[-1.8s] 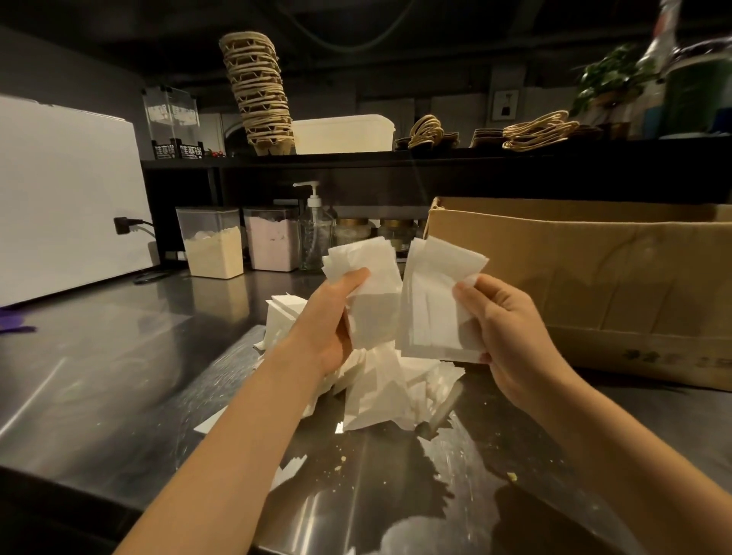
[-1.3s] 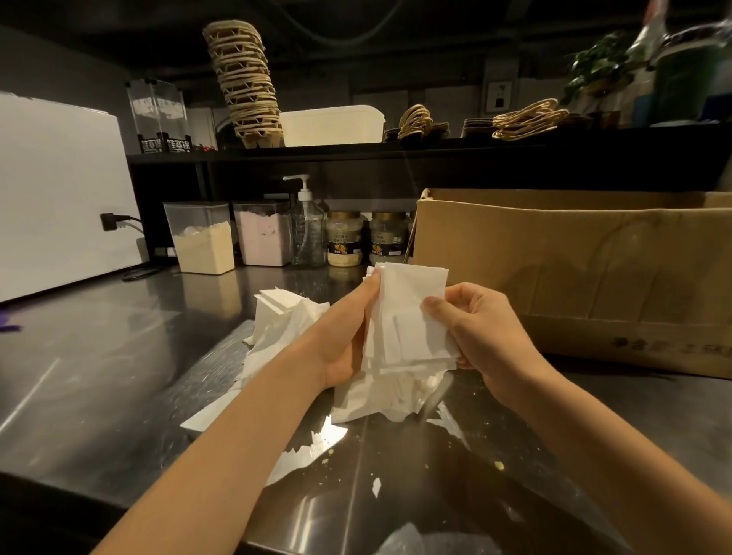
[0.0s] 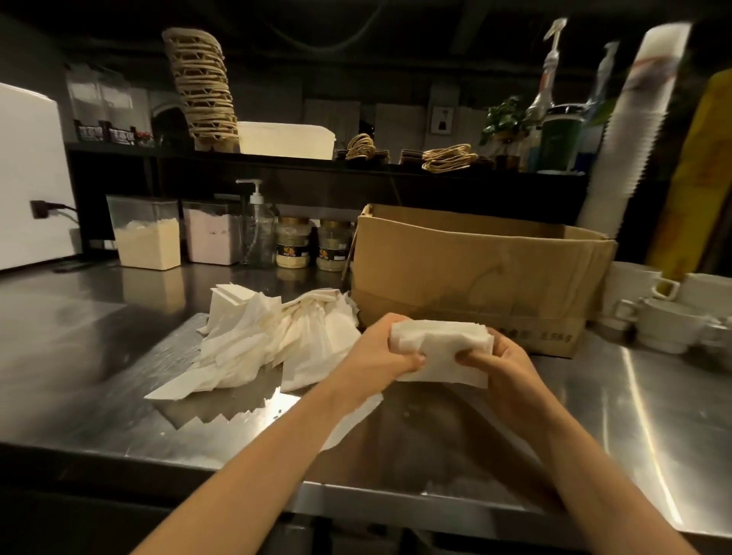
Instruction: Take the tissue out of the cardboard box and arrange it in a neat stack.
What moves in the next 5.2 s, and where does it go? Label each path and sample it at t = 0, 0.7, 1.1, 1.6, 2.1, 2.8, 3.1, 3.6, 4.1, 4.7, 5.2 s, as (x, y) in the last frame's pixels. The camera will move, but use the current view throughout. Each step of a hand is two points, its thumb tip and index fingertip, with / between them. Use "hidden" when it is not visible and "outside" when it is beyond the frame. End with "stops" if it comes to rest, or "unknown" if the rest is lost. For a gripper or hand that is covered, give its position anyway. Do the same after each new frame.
stack of white tissues: (441, 350) (436, 372) (429, 371) (430, 372) (430, 370) (431, 365) (428, 372) (428, 373) (427, 367) (386, 268) (363, 153)
left hand: (426, 362)/(420, 328) (429, 380)/(412, 323) (429, 361)/(415, 312) (425, 364)/(409, 312) (426, 371)/(407, 318) (422, 374)/(410, 337) (422, 374)/(411, 341) (423, 377)/(411, 338) (424, 366)/(411, 340) (383, 260)/(378, 250) (362, 132)/(363, 146)
right hand: (448, 361)/(450, 333) (451, 382)/(449, 339) (444, 381)/(444, 333) (445, 380)/(438, 329) (447, 375)/(452, 323) (442, 382)/(439, 337) (444, 387)/(436, 342) (440, 383)/(437, 342) (437, 368)/(438, 344) (402, 261)/(400, 251) (375, 141)/(374, 147)

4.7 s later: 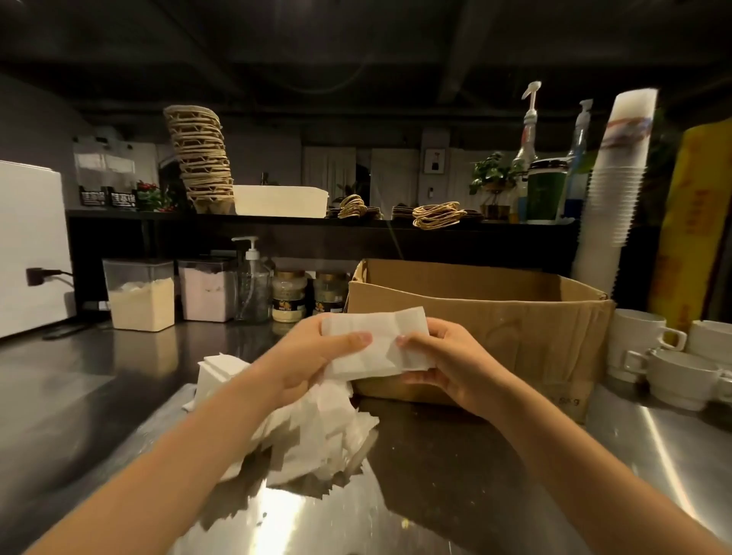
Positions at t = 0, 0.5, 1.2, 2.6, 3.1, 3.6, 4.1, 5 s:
stack of white tissues: (375, 344) (350, 225) (313, 136) (302, 195) (314, 211) (311, 197) (307, 181) hidden
left hand: (371, 338)/(367, 324) (347, 207)/(351, 216) (305, 129)/(308, 134) (297, 192)/(292, 203) (308, 207)/(301, 216) (314, 205)/(305, 212) (298, 162)/(301, 170) (290, 271)/(302, 261)
right hand: (391, 337)/(389, 325) (361, 214)/(361, 217) (325, 125)/(327, 131) (310, 186)/(311, 190) (321, 204)/(322, 202) (312, 206)/(314, 207) (312, 162)/(306, 169) (321, 301)/(312, 284)

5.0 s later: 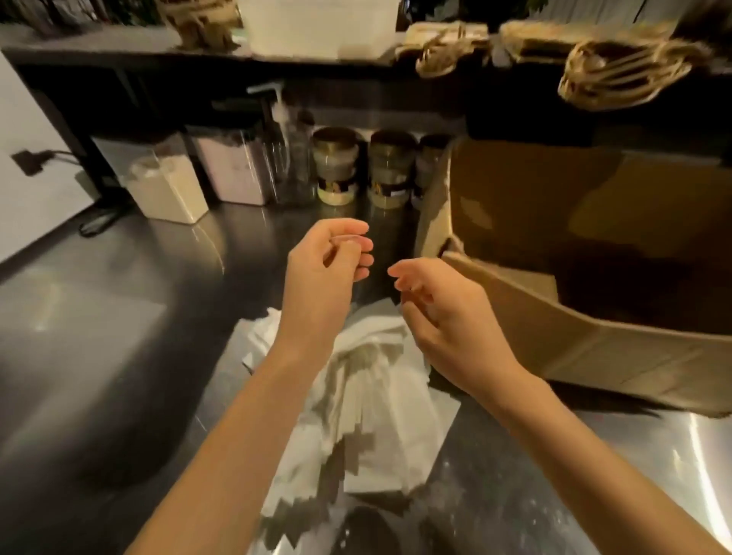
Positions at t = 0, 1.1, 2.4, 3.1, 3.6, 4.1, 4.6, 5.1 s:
stack of white tissues: hidden hidden (365, 407) (401, 400) (404, 409) (420, 392) (398, 399) (370, 379)
left hand: (348, 241)/(367, 228) (372, 346)/(387, 335) (352, 351)/(371, 353) (408, 408)/(405, 377) (410, 422)/(414, 398) (398, 418)/(402, 387) (378, 365)/(404, 368) (377, 369)/(383, 348)
right hand: (399, 300)/(384, 268) (388, 425)/(365, 402) (384, 409)/(377, 397) (426, 385)/(419, 388) (431, 390)/(428, 381) (484, 385)/(478, 364) (414, 397)/(413, 391) (424, 383)/(423, 368)

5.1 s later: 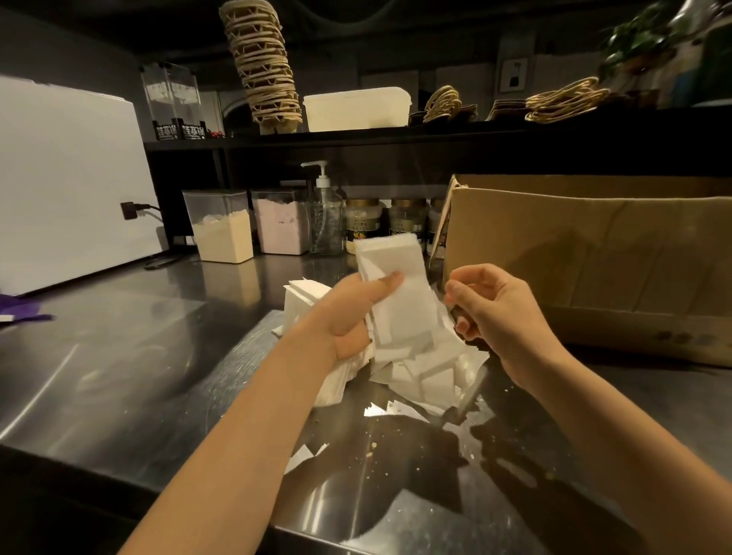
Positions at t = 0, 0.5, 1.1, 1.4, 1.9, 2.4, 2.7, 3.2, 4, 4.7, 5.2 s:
stack of white tissues: (397, 298) (362, 266) (372, 261) (369, 261) (369, 259) (349, 249) (366, 266) (428, 313) (429, 320) (378, 283) (379, 280)
small bunch of white tissues: hidden hidden hidden hidden (391, 351) (407, 304) (442, 300) hidden hidden hidden hidden
left hand: (403, 276)/(408, 271) (365, 257)/(362, 246) (373, 252)/(370, 240) (373, 251)/(370, 238) (371, 250)/(368, 238) (350, 241)/(346, 235) (368, 254)/(377, 246) (413, 273)/(439, 281) (433, 304)/(439, 297) (382, 263)/(383, 260) (380, 264)/(379, 256)
right hand: (447, 280)/(445, 277) (403, 343)/(388, 309) (381, 352)/(368, 345) (397, 339)/(387, 338) (413, 352)/(376, 330) (423, 298)/(415, 296) (452, 265)/(442, 270) (439, 280)/(447, 276) (446, 271)/(451, 282) (436, 338)/(416, 327) (431, 346)/(416, 331)

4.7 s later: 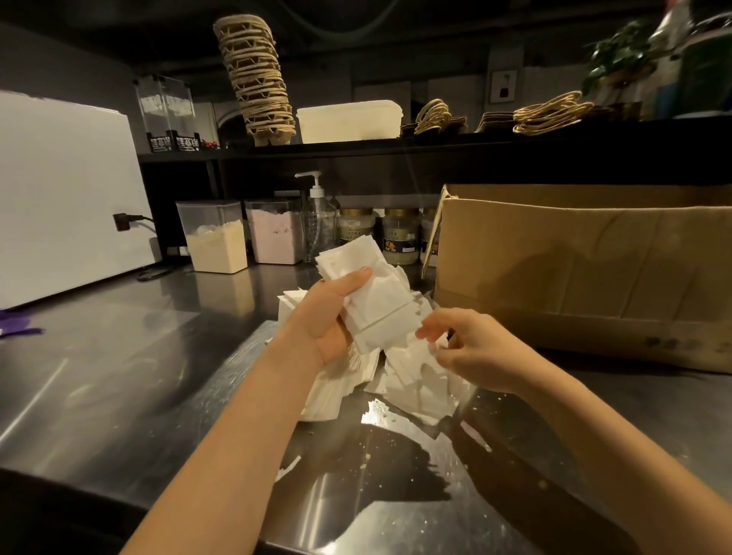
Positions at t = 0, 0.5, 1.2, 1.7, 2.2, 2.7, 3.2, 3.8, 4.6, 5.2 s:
stack of white tissues: (371, 293) (372, 290) (362, 278) (356, 275) (341, 271) (378, 280) (423, 330) (420, 338) (413, 318) (369, 287)
small bunch of white tissues: hidden hidden (420, 324) (430, 309) (424, 306) (439, 285) hidden hidden hidden hidden
left hand: (375, 273)/(375, 270) (373, 274)/(372, 266) (364, 262)/(363, 256) (355, 259)/(354, 255) (339, 253)/(334, 252) (395, 290)/(408, 291) (417, 281)/(434, 293) (433, 332)/(433, 307) (421, 290)/(428, 299) (370, 267)/(368, 262)
right hand: (429, 347)/(409, 336) (424, 355)/(409, 341) (428, 314)/(419, 305) (428, 306)/(426, 297) (441, 287)/(429, 287) (467, 254)/(450, 253) (439, 288)/(439, 280) (477, 258)/(473, 266) (429, 299)/(430, 315) (454, 368)/(421, 328)

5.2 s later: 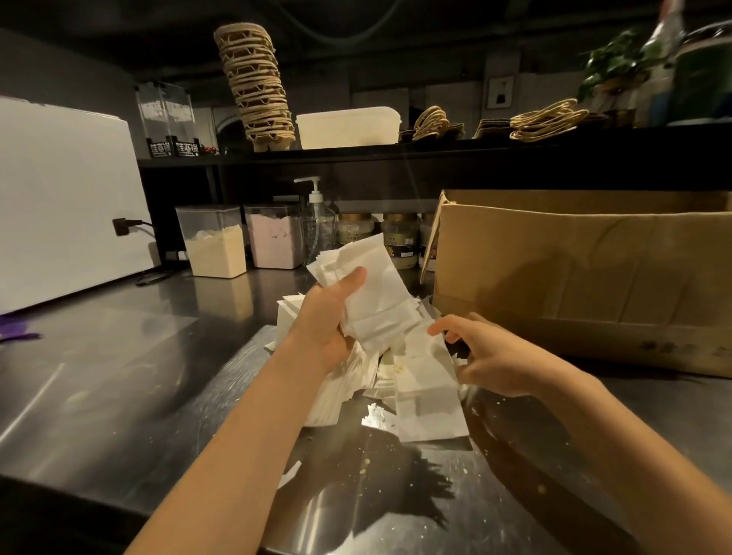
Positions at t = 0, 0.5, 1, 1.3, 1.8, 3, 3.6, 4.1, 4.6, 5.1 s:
stack of white tissues: (368, 292) (370, 292) (370, 292) (369, 290) (360, 281) (415, 330) (415, 347) (425, 330) (418, 328) (399, 309)
folded white tissue: (430, 395) (430, 395) (408, 369) (396, 357) (443, 319) (430, 319) (470, 278) (439, 325) hidden hidden
left hand: (369, 272)/(368, 267) (372, 273)/(371, 267) (372, 272)/(369, 265) (371, 270)/(372, 266) (355, 261)/(358, 259) (416, 286)/(436, 308) (436, 339)/(433, 320) (407, 285)/(426, 304) (433, 315)/(431, 311) (403, 283)/(404, 285)
right hand: (453, 372)/(420, 332) (439, 409)/(403, 354) (423, 362)/(407, 344) (411, 346)/(402, 340) (451, 292)/(449, 296) (438, 299)/(437, 286) (490, 258)/(481, 258) (434, 303)/(435, 300) (430, 294)/(433, 296) (393, 326)/(396, 319)

